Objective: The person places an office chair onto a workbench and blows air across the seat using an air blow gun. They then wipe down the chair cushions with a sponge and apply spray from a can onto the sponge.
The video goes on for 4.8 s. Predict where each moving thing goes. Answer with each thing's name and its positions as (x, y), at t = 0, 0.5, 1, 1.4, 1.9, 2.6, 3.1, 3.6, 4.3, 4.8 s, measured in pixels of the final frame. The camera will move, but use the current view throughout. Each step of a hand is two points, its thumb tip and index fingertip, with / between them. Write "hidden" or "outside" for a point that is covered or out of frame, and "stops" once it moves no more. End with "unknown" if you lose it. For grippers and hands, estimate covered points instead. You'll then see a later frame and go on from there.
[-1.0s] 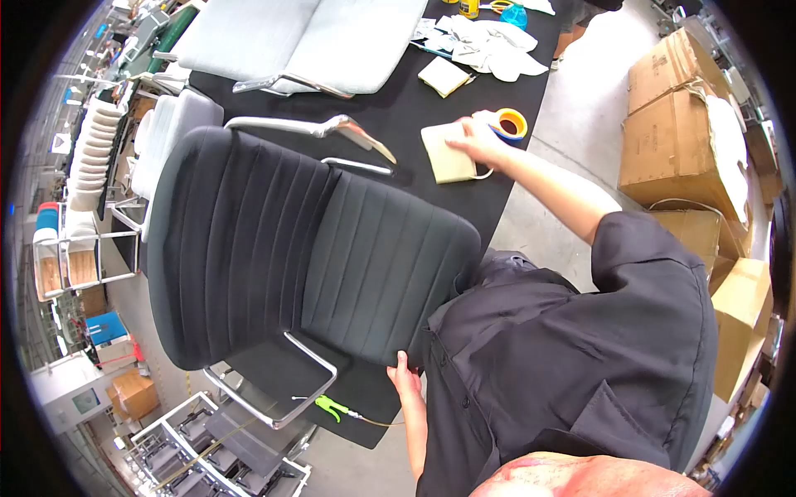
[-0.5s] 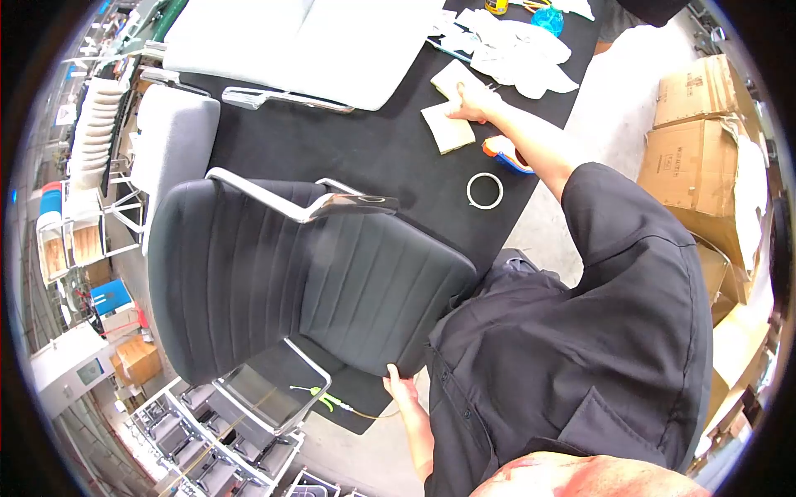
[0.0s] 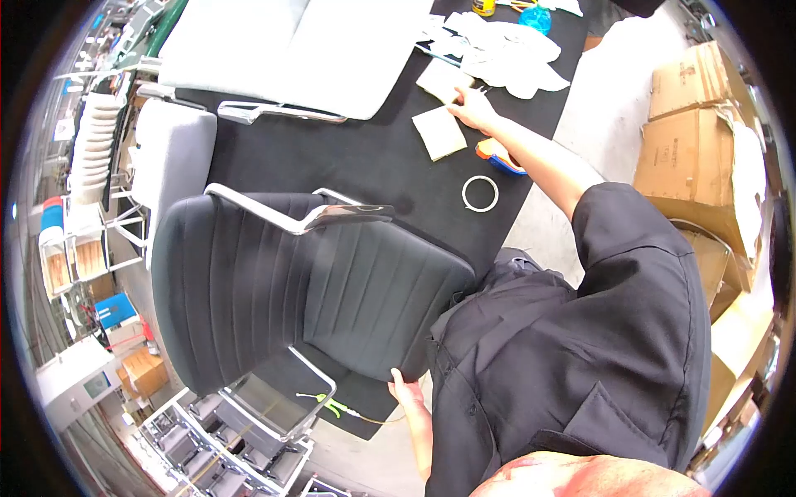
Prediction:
yellow and red spray can: (484, 6) (484, 6) (484, 6) outside (499, 26) (506, 136) (499, 118) (492, 119) (489, 122) (500, 117)
left hand: (393, 369)/(388, 363) (399, 365)/(394, 359) (399, 364)/(398, 367) (399, 374)/(401, 376) (399, 366)/(399, 368) (401, 366)/(400, 365) (408, 375)/(407, 371) (400, 368)/(400, 365) stops
right hand: (445, 106)/(455, 87) (455, 117)/(454, 111) outside outside (506, 16)/outside (492, 116)/(430, 89) (467, 99)/(429, 58) (465, 128)/(435, 111) (462, 132)/(435, 114) (473, 123)/(435, 87)

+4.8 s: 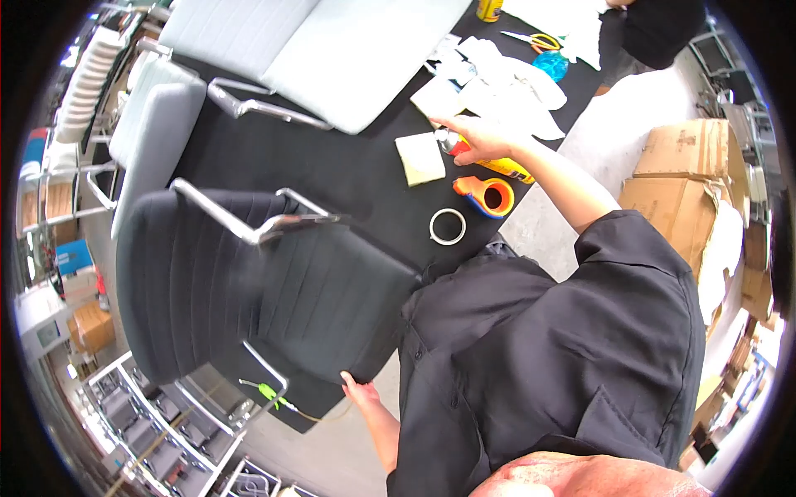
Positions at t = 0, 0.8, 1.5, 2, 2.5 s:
yellow and red spray can: (486, 158) (516, 25) stops
blue trigger spray bottle: (550, 66) (550, 66) (552, 63) (548, 81) (503, 160)
left hand: (342, 373)/(341, 371) (351, 368)/(358, 363) (353, 365)/(373, 357) (354, 368)/(358, 368) (353, 369)/(353, 363)
right hand: (458, 160)/(430, 117) (511, 16)/outside (552, 63)/(562, 51) (553, 53)/(552, 48) (482, 159)/(450, 146)

